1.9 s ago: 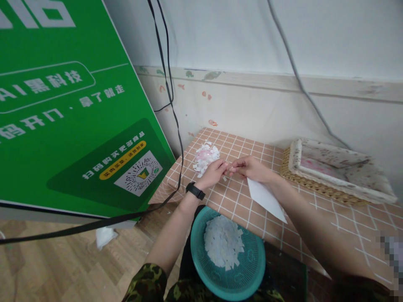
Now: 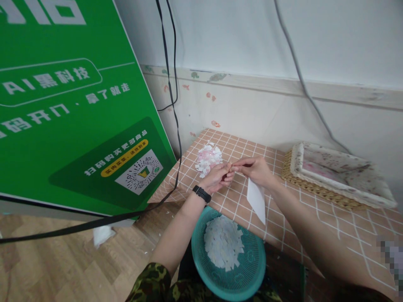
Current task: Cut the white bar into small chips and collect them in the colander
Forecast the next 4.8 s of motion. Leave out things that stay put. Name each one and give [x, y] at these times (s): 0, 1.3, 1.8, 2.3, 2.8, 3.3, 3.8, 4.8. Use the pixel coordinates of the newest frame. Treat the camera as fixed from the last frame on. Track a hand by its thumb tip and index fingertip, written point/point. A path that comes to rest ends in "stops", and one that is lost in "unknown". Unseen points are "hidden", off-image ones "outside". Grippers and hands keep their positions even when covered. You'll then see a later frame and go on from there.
white plastic scraper card: [256, 200] [261, 201] [252, 199] [257, 201] [260, 203] [250, 199] [246, 196] [242, 183]
small pink scrap: [232, 169] [232, 169] [233, 169] [232, 171] [233, 171] [234, 169] [233, 167] [235, 158]
left hand: [232, 164]/[236, 171] [234, 165]/[234, 171] [234, 166]/[235, 169] [233, 167]/[235, 172] [233, 168]/[235, 173] [233, 165]/[233, 173] [232, 169]/[235, 171] [219, 165]/[218, 169]
right hand: [234, 167]/[232, 166] [235, 168]/[232, 167] [234, 166]/[231, 164] [234, 170]/[232, 168] [235, 172]/[233, 171] [235, 169]/[234, 169] [235, 167]/[233, 168] [236, 155]/[237, 163]

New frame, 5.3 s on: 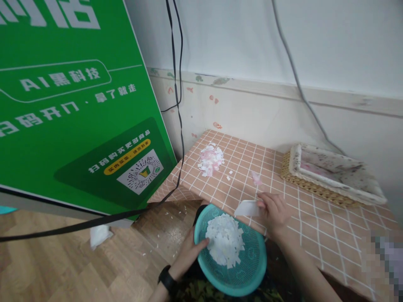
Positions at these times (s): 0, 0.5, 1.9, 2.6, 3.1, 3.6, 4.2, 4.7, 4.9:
white plastic scraper card: [248, 209] [248, 173] [231, 213] [239, 163] [230, 163] [228, 166] [224, 170] [225, 175] [231, 172]
teal colander with white chips: [230, 250] hidden [215, 238] [217, 242] [219, 241] stops
right hand: [259, 200]/[257, 196] [255, 173]/[256, 170] [247, 228]/[238, 219] [244, 163]/[244, 162] [239, 164]/[238, 162] unknown

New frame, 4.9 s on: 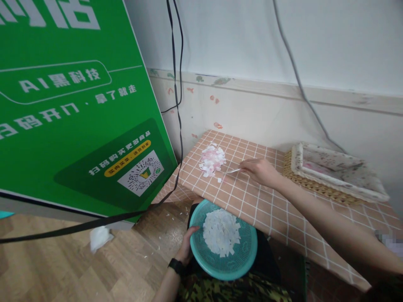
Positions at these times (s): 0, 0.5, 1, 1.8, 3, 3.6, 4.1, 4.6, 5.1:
white plastic scraper card: [234, 172] [237, 171] [236, 178] [245, 177] [257, 182] [238, 177] [233, 187] [227, 193] [226, 182]
teal colander with white chips: [223, 240] [223, 239] [223, 239] [223, 239] [222, 240] [224, 239] [214, 237] [208, 235] [207, 234]
left hand: [198, 227]/[204, 227] [199, 227]/[204, 228] [198, 226]/[203, 228] [199, 227]/[204, 227] [199, 227]/[203, 228] [198, 224]/[203, 226] [187, 226]/[192, 224] [180, 227]/[184, 226] [180, 225]/[187, 223]
right hand: [242, 171]/[241, 172] [246, 171]/[242, 170] [247, 180]/[241, 181] [255, 175]/[252, 175] [266, 173]/[267, 174] [246, 176]/[243, 171] [240, 190]/[234, 186] [234, 199]/[230, 195] [231, 180]/[237, 188]

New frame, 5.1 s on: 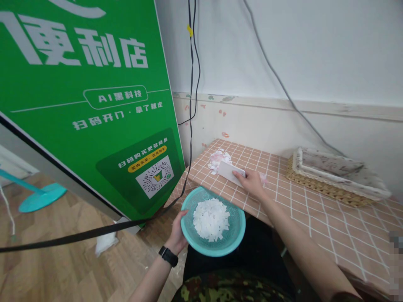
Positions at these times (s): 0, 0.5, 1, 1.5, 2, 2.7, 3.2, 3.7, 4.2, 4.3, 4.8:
white plastic scraper card: [231, 174] [227, 171] [226, 170] [225, 170] [228, 172] [232, 172] [220, 183] [237, 170] stops
teal colander with white chips: [213, 222] [207, 221] [201, 218] [201, 218] [202, 219] [203, 223] [204, 226] [211, 231] [206, 228] stops
left hand: [189, 211]/[195, 211] [184, 209]/[189, 210] [178, 208]/[181, 208] [178, 208]/[182, 208] [178, 208]/[182, 208] [179, 210]/[183, 210] [180, 213]/[183, 215] [187, 215]/[190, 217] [182, 214]/[185, 215] stops
right hand: [236, 171]/[241, 180] [231, 168]/[234, 175] [230, 168]/[231, 173] [230, 168]/[232, 173] [231, 169]/[236, 175] [235, 173]/[235, 175] [227, 194]/[221, 186] [240, 171]/[242, 175] [240, 169]/[245, 174] stops

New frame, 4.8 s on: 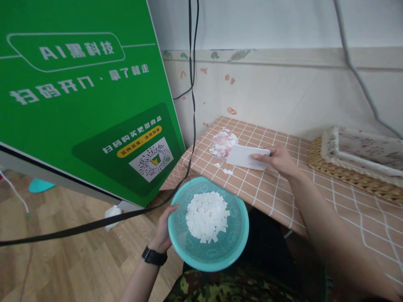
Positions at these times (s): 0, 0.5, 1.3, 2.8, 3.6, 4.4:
white plastic scraper card: [248, 158] [245, 160] [239, 164] [261, 145] [252, 148] [250, 153]
teal colander with white chips: [208, 224] [208, 224] [211, 219] [216, 224] [228, 230] [228, 230]
left hand: [179, 207]/[183, 208] [181, 207]/[185, 208] [181, 205]/[186, 204] [189, 208]/[193, 210] [200, 213]/[206, 214] [200, 213]/[204, 215]

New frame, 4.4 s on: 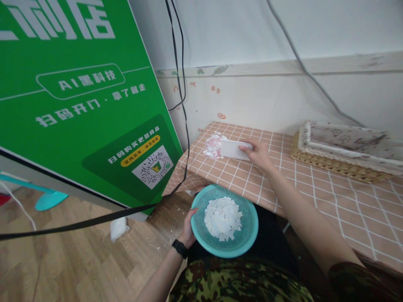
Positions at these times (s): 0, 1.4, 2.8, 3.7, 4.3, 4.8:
white plastic scraper card: [236, 150] [232, 154] [233, 154] [241, 157] [235, 157] [236, 156]
teal colander with white chips: [224, 221] [224, 221] [215, 217] stops
left hand: [198, 209]/[202, 211] [198, 209]/[201, 211] [189, 204]/[192, 206] stops

